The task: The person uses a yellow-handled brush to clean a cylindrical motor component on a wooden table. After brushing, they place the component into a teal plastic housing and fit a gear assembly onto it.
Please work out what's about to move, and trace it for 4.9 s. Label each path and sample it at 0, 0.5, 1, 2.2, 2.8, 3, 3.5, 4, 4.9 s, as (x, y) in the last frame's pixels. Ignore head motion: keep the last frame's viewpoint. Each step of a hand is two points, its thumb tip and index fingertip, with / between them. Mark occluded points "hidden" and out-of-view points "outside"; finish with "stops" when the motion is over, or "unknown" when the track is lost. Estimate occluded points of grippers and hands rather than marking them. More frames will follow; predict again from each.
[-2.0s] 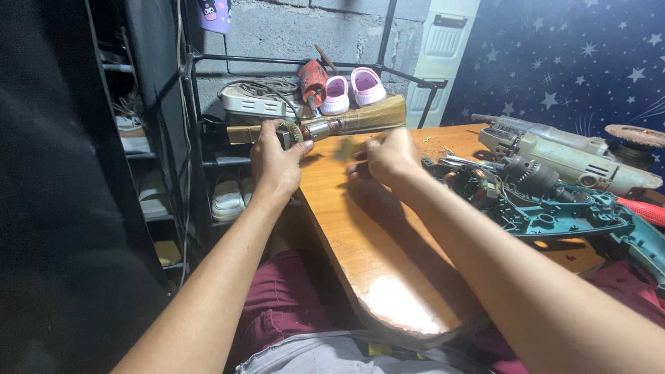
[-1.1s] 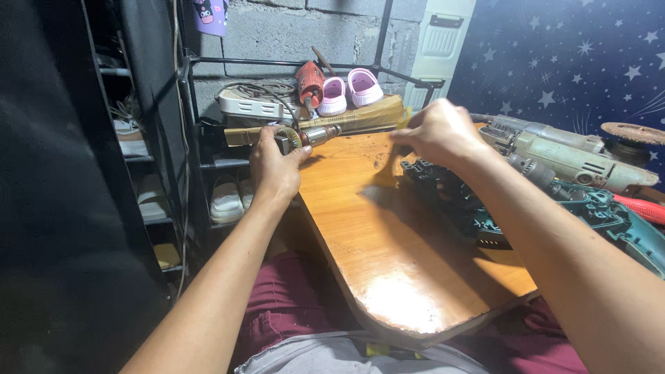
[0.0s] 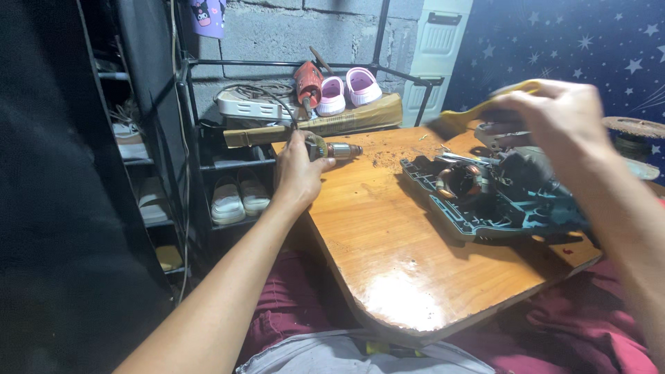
yellow-handled brush: (478, 111) (525, 136) hidden (585, 179) stops
cylindrical stator with copper coils: (461, 182) (461, 182) (461, 182) (461, 182) (470, 184) (469, 184) (472, 182) (498, 155) (489, 181)
teal plastic drill housing half: (486, 213) (486, 213) (486, 213) (480, 218) (482, 220) (481, 220) (482, 221) (486, 211) (387, 210)
left hand: (331, 161)/(311, 140) (342, 171)/(313, 128) (399, 181)/(381, 133) (463, 208)/(439, 174) (457, 207)/(430, 189) (464, 207)/(431, 194) (462, 203)/(426, 191) (482, 248)/(464, 201) (331, 193)/(380, 183)
right hand: (506, 100)/(495, 95) (565, 142)/(563, 138) (547, 147)/(556, 144) (486, 206)/(506, 169) (472, 209)/(479, 153) (472, 203)/(476, 154) (477, 203)/(475, 160) (512, 176)/(515, 127) (496, 203)/(500, 159)

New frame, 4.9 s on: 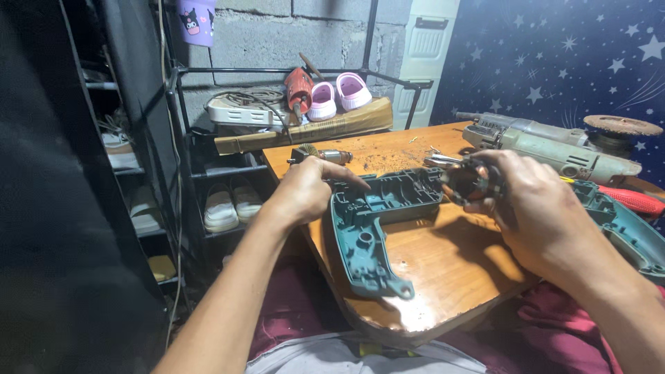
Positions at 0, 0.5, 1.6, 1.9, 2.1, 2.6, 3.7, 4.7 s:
motor armature with fan gear: (320, 156) (320, 156) (320, 156) (320, 156) (320, 156) (321, 158) (323, 160) (375, 144)
cylindrical stator with copper coils: (470, 181) (467, 196) (468, 206) stops
left hand: (318, 195)/(366, 185) (364, 182)/(368, 165) (366, 190)/(373, 167) (363, 190)/(370, 166) (361, 185)/(367, 162) (333, 167)/(344, 153) (316, 172)/(304, 146) (363, 163)/(352, 136)
right hand: (477, 201)/(480, 159) (474, 223)/(477, 175) (476, 189)/(494, 156) (519, 152)/(523, 131) (517, 157)/(512, 136) (481, 176)/(485, 158) (473, 167)/(478, 158) (413, 149)/(418, 109)

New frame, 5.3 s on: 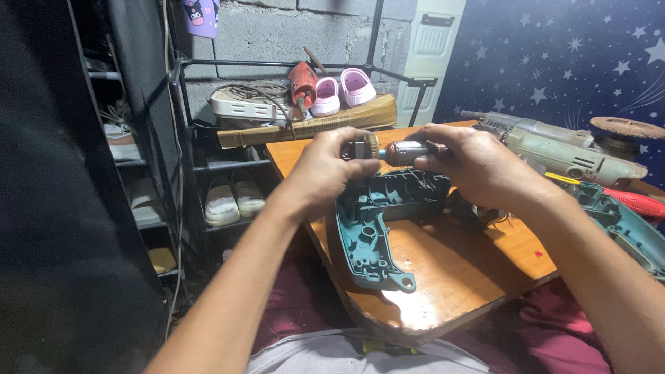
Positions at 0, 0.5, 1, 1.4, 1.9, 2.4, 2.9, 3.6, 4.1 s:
motor armature with fan gear: (393, 152) (385, 170) (384, 162) (385, 158) (386, 167) (388, 179) (385, 172) (389, 151) (385, 112)
left hand: (376, 167)/(370, 140) (353, 183)/(369, 147) (338, 179)/(339, 170) (347, 142)/(318, 182) (350, 163)/(337, 155) (341, 199)/(339, 171) (337, 184)/(345, 154) (338, 179)/(341, 147) (384, 131)/(385, 116)
right hand: (415, 163)/(412, 142) (404, 187)/(404, 162) (403, 173)/(402, 154) (410, 164)/(409, 147) (409, 173)/(404, 154) (404, 188)/(398, 168) (406, 178)/(405, 160) (414, 163)/(414, 156) (400, 140)/(394, 127)

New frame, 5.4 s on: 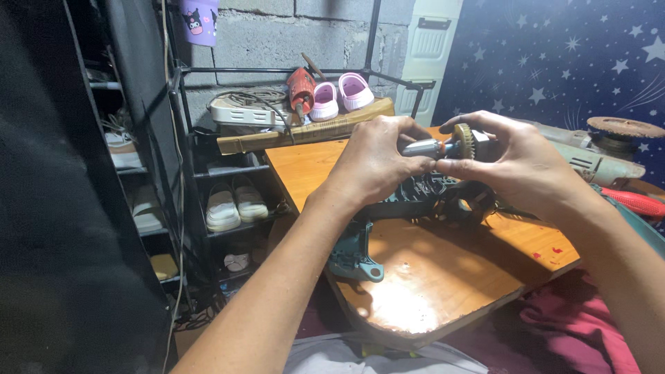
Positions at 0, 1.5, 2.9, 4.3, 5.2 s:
motor armature with fan gear: (439, 149) (467, 138) (470, 162) hidden hidden
cylindrical stator with copper coils: (465, 205) (467, 202) (356, 154) (374, 145) (394, 138)
left hand: (433, 164)/(424, 141) (471, 215)/(437, 199) (368, 171)/(349, 148) (388, 174)/(363, 123) (391, 164)/(376, 121)
right hand: (438, 167)/(437, 131) (473, 150)/(484, 128) (463, 168)/(497, 157) (403, 153)/(395, 135) (434, 123)/(393, 143)

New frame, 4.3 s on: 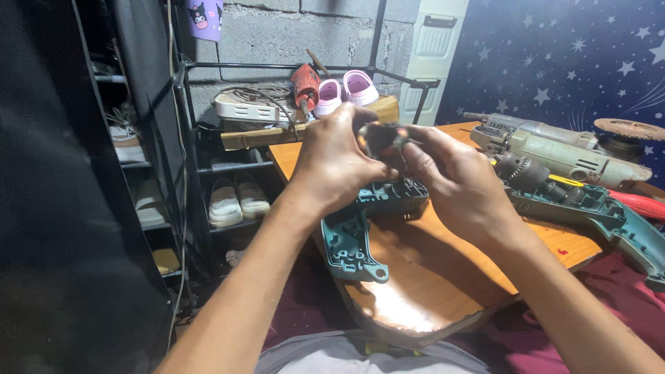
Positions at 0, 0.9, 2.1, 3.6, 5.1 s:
cylindrical stator with copper coils: (381, 142) (401, 136) (368, 176) (375, 177) (375, 182)
left hand: (392, 172)/(367, 121) (395, 162)/(381, 119) (337, 168)/(347, 159) (363, 183)/(343, 138) (346, 138)/(340, 127)
right hand: (408, 152)/(400, 134) (439, 122)/(397, 141) (382, 189)/(375, 157) (398, 191)/(395, 165) (407, 191)/(402, 182)

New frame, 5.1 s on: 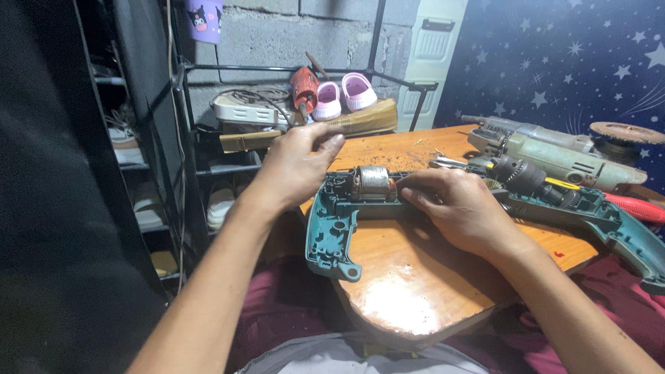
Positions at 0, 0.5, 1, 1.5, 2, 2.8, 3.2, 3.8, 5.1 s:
motor armature with fan gear: (487, 184) (487, 184) (468, 181) (478, 156) (425, 150) (418, 136) (412, 151) (412, 154) (424, 148)
left hand: (343, 140)/(338, 129) (368, 190)/(362, 157) (363, 206)/(352, 161) (366, 151)/(357, 131) (386, 109)/(381, 121) (383, 120)/(389, 120) (349, 120)/(354, 136) (361, 124)/(364, 138) (397, 149)/(399, 132)
right hand: (404, 192)/(399, 184) (392, 195)/(401, 188) (455, 190)/(497, 193) (481, 159)/(502, 155) (439, 151)/(435, 151) (455, 123)/(429, 152) (459, 129)/(437, 153) (456, 127)/(437, 148) (478, 130)/(443, 141)

